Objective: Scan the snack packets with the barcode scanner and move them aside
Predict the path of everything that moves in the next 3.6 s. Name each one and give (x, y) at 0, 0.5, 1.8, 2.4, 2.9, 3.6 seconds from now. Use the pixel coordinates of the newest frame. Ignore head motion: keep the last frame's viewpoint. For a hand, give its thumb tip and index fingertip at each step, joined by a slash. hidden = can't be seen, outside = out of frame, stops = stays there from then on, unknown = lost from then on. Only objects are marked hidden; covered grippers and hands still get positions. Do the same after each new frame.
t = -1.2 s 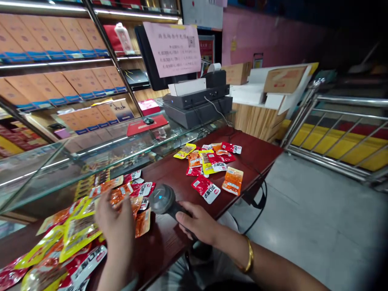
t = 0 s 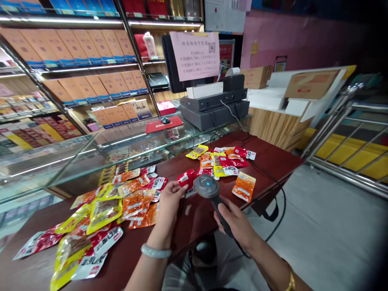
gray barcode scanner: (211, 194) (182, 203) (208, 193) (222, 191) (222, 190) (219, 192)
red and white snack packet: (187, 180) (156, 185) (150, 193) stops
red and white snack packet: (206, 172) (206, 172) (206, 172) (206, 172) (201, 177) (194, 184)
left hand: (190, 186)/(183, 184) (164, 192)/(158, 186) (194, 185)/(194, 172) (208, 191)/(209, 182) unknown
right hand: (218, 203)/(211, 199) (188, 212)/(184, 206) (217, 201)/(206, 196) (230, 199)/(220, 195) (229, 198)/(220, 195) (227, 199)/(217, 195)

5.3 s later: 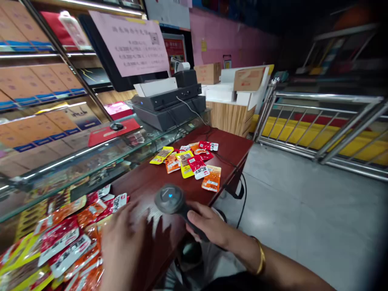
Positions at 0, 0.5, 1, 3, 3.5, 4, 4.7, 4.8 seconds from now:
gray barcode scanner: (176, 205) (232, 185) (239, 185) (137, 216) (205, 183) (214, 179) (144, 207) (124, 220)
orange snack packet: (212, 179) (212, 176) (217, 180) hidden (58, 249) stops
red and white snack packet: (198, 167) (198, 167) (198, 167) (198, 167) (198, 167) (194, 164) (119, 214) (93, 230)
large yellow snack packet: (186, 163) (186, 163) (186, 163) (186, 163) (183, 160) (180, 159) (187, 172) (187, 172)
left hand: (154, 208)/(150, 200) (210, 182)/(199, 181) (212, 181)/(208, 179) unknown
right hand: (189, 212)/(178, 213) (242, 191)/(229, 189) (251, 192)/(236, 189) (146, 217)/(145, 226) (214, 187)/(205, 190) (222, 183)/(216, 190) (154, 212)/(152, 219) (132, 225)/(135, 234)

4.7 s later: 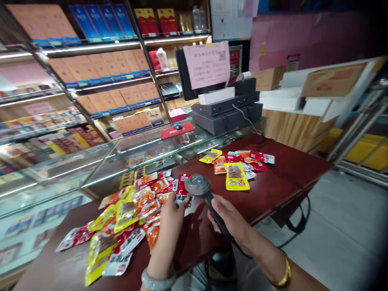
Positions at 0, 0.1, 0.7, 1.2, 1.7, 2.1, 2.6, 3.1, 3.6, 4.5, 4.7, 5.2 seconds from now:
gray barcode scanner: (204, 192) (189, 196) (160, 214) (166, 216) (226, 195) (256, 190) (243, 189) (186, 193) (153, 212) (204, 179) (226, 171) (231, 171)
red and white snack packet: (184, 191) (170, 195) (123, 230) (128, 228) hidden hidden hidden hidden hidden hidden hidden hidden
large yellow snack packet: (236, 176) (236, 176) (236, 176) (236, 176) (236, 176) (234, 168) (219, 175) (169, 190) (124, 218) (137, 206) stops
left hand: (186, 197)/(181, 201) (175, 202)/(170, 205) (132, 235)/(126, 239) unknown
right hand: (213, 199)/(207, 205) (197, 202)/(194, 211) (165, 218)/(167, 227) (174, 222)/(173, 228) (237, 201)/(224, 201) (268, 198)/(254, 198) (253, 195)/(241, 195) (195, 199)/(193, 208) (157, 216)/(158, 220) (211, 182)/(205, 189) (234, 174)/(227, 182) (238, 173)/(229, 178)

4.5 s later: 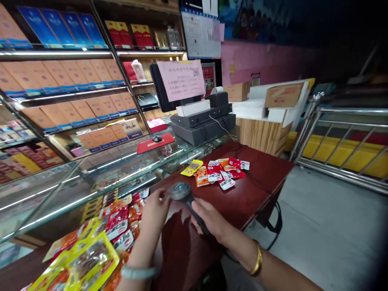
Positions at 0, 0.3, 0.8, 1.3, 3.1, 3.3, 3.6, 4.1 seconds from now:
gray barcode scanner: (185, 198) (208, 185) (213, 184) (193, 197) (228, 191) (227, 192) (227, 193) (220, 197)
yellow snack packet: (192, 167) (194, 167) (191, 171) (169, 196) (105, 230) stops
orange snack packet: (202, 177) (202, 177) (202, 177) (202, 177) (202, 177) (202, 178) (195, 193) (189, 195)
left hand: (168, 196)/(166, 193) (189, 170)/(187, 170) (192, 176)/(183, 174) (170, 201)/(164, 203) unknown
right hand: (193, 201)/(188, 208) (215, 187)/(210, 196) (219, 186)/(212, 191) (202, 203)/(198, 213) (236, 196)/(229, 205) (236, 197)/(231, 207) (235, 198)/(232, 208) (227, 203)/(223, 211)

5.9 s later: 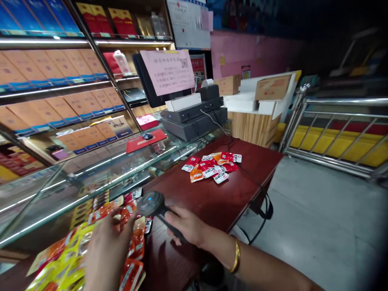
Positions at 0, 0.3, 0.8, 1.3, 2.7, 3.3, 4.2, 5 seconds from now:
gray barcode scanner: (157, 209) (199, 189) (202, 188) (200, 191) (185, 206) (212, 187) (197, 198) (173, 213)
orange snack packet: (114, 242) (138, 225) hidden hidden hidden hidden hidden hidden
red and white snack packet: (191, 164) (191, 164) (189, 164) (172, 185) hidden (141, 218) (141, 218) hidden
orange snack packet: (196, 174) (196, 174) (196, 174) (196, 174) (196, 174) (195, 170) (173, 195) (143, 221)
left hand: (131, 215)/(121, 211) (179, 180)/(177, 176) (190, 170)/(183, 169) (173, 189)/(168, 193) unknown
right hand: (166, 213)/(163, 220) (206, 192)/(203, 203) (210, 190)/(204, 201) (208, 195)/(202, 203) (194, 211)/(189, 217) (221, 191)/(211, 197) (206, 203)/(198, 206) (179, 217)/(177, 223)

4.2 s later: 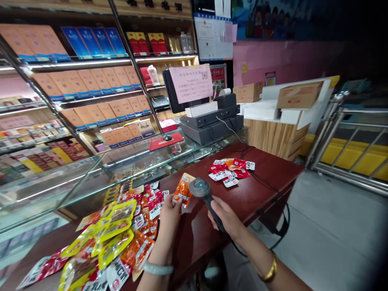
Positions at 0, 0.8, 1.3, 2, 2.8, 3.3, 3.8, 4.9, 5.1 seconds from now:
gray barcode scanner: (204, 195) (182, 202) (235, 180) (236, 178) (188, 201) (219, 188) (228, 179) (210, 193) (207, 198)
orange snack packet: (184, 189) (159, 204) (167, 200) (167, 200) hidden hidden hidden hidden hidden
red and white snack packet: (218, 174) (218, 174) (215, 174) (212, 172) (163, 206) (170, 198) hidden hidden hidden
red and white snack packet: (218, 166) (218, 166) (218, 166) (218, 166) (218, 166) (218, 166) (217, 166) (187, 170) (166, 184)
left hand: (184, 196)/(179, 198) (164, 216)/(154, 217) (218, 177)/(214, 175) (213, 177)/(210, 176) (159, 215)/(151, 213) (179, 200)/(168, 190) (213, 170)/(209, 170) (180, 178)/(178, 181) (161, 188)/(159, 192)
right hand: (211, 200)/(205, 202) (187, 206)/(185, 213) (240, 183)/(232, 189) (241, 181)/(233, 186) (195, 205)/(192, 212) (226, 192)/(219, 197) (234, 183)/(226, 188) (218, 197)/(210, 202) (216, 203)/(208, 204)

